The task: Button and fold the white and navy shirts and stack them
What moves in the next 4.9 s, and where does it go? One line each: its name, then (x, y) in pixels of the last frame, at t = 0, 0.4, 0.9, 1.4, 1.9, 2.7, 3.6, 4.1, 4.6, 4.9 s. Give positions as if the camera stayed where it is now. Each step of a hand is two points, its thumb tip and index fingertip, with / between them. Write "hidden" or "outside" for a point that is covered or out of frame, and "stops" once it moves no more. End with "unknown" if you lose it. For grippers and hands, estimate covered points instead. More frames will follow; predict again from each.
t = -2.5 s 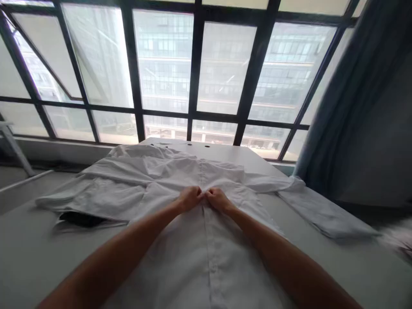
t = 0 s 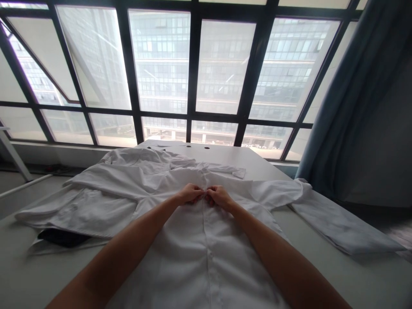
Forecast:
white button-up shirt: (205, 230) (206, 235) (206, 239) (206, 239) (207, 239) (205, 233) stops
left hand: (206, 193)/(202, 197) (205, 193)/(201, 197) (205, 193)/(202, 198) (205, 191)/(200, 198) (202, 190)/(202, 191) (199, 185)/(199, 188) (199, 181)/(203, 177) (199, 176)/(192, 170) (193, 171)/(190, 173) (196, 170)/(195, 168)
right hand: (208, 192)/(206, 196) (207, 193)/(205, 196) (205, 194)/(205, 196) (204, 195)/(205, 197) (205, 195)/(207, 198) (211, 186)/(211, 183) (211, 177)/(218, 175) (222, 179)/(222, 180) (220, 174)/(218, 174) (216, 178)/(216, 181)

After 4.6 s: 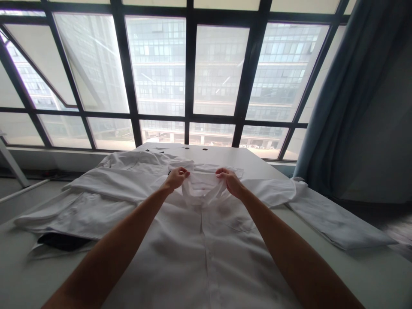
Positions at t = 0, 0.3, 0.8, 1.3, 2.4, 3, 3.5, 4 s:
left hand: (191, 173)/(188, 175) (194, 172)/(193, 169) (188, 182)/(188, 179) (192, 178)/(191, 164) (196, 168)/(192, 162) (198, 172)/(193, 174) (194, 176)/(194, 177) (191, 185)/(186, 185)
right hand: (217, 175)/(216, 175) (214, 179)/(214, 182) (219, 171)/(219, 169) (222, 185)/(217, 184) (196, 181)/(198, 183) (193, 186)/(196, 191) (215, 177)/(214, 181) (216, 176)/(215, 177)

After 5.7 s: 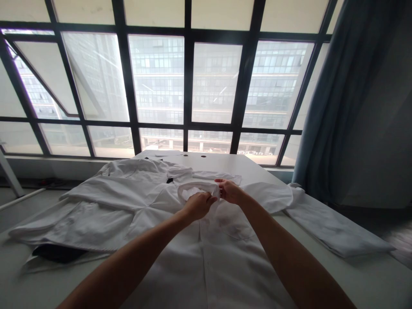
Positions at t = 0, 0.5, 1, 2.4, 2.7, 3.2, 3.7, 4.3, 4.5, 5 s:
white button-up shirt: (201, 243) (201, 242) (201, 242) (201, 238) (201, 240) (200, 236) (201, 235) (202, 223) (202, 223) (206, 234)
left hand: (216, 198)/(211, 204) (215, 201)/(210, 201) (210, 207)/(210, 204) (166, 182)/(165, 186) (160, 194)/(164, 187) (176, 193)/(168, 196) (176, 192)/(173, 191) (172, 158)/(168, 159) (175, 170)/(172, 161) (187, 213)/(188, 201)
right hand: (216, 187)/(213, 180) (210, 184)/(217, 188) (216, 177)/(217, 174) (240, 198)/(239, 195) (242, 202)/(239, 198) (230, 190)/(241, 197) (237, 193)/(240, 194) (232, 160)/(233, 162) (223, 170)/(226, 165) (219, 204)/(224, 196)

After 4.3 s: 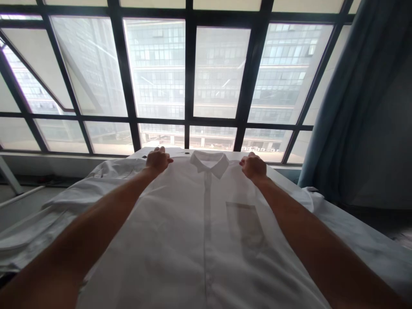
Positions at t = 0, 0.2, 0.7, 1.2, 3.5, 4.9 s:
white button-up shirt: (207, 240) (206, 237) (212, 252) (213, 247) outside outside
left hand: (172, 160)/(168, 161) (176, 172)/(172, 162) (190, 226)/(190, 210) (207, 205)/(207, 196) (197, 249)/(204, 249) (161, 211)/(167, 209)
right hand: (241, 162)/(242, 164) (230, 173)/(234, 167) (227, 215)/(232, 203) (211, 221)/(211, 207) (253, 214)/(232, 217) outside/(251, 290)

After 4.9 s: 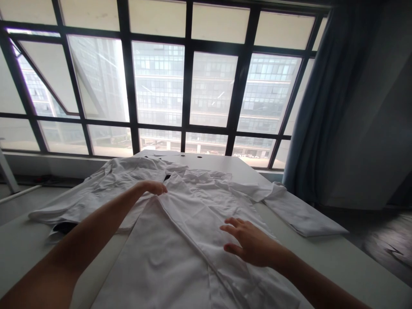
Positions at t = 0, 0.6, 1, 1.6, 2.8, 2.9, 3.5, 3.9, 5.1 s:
white button-up shirt: (196, 240) (204, 220) (201, 221) (197, 221) (193, 222) (190, 220) (180, 238) (175, 238) (180, 239)
left hand: (162, 194)/(166, 193) (172, 176)/(168, 177) (174, 177)/(169, 173) (184, 190)/(181, 184) (166, 192)/(165, 187) (166, 190)/(165, 187) (173, 211)/(175, 207) (160, 190)/(164, 195) (146, 222)/(141, 220)
right hand: (224, 246)/(218, 228) (201, 250)/(198, 219) (199, 256)/(190, 224) (199, 251)/(191, 221) (255, 164)/(262, 158) (235, 167)/(241, 153) (187, 219)/(191, 216) (181, 195)/(183, 183) (221, 199)/(220, 197)

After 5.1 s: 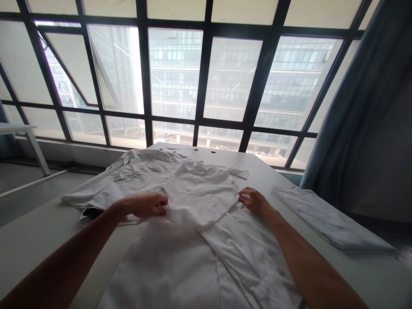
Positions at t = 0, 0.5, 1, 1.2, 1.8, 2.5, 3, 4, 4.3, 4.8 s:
white button-up shirt: (201, 236) (202, 238) (203, 238) (202, 238) (204, 241) (203, 241) (203, 238) (202, 224) (199, 220) (198, 216)
left hand: (169, 216)/(164, 214) (172, 227)/(165, 226) (177, 238)/(169, 234) (189, 219)/(185, 215) (182, 218)/(185, 215) (180, 221)/(182, 216) (198, 227)/(202, 217) (202, 240)/(206, 216) (199, 242)/(206, 222) (196, 235)/(206, 224)
right hand: (241, 198)/(238, 196) (250, 192)/(247, 192) (249, 197)/(244, 195) (245, 199)/(240, 196) (199, 245)/(194, 235) (173, 277)/(177, 268) (208, 204)/(208, 195) (232, 177)/(234, 176) (224, 172)/(228, 173) (227, 171)/(228, 171)

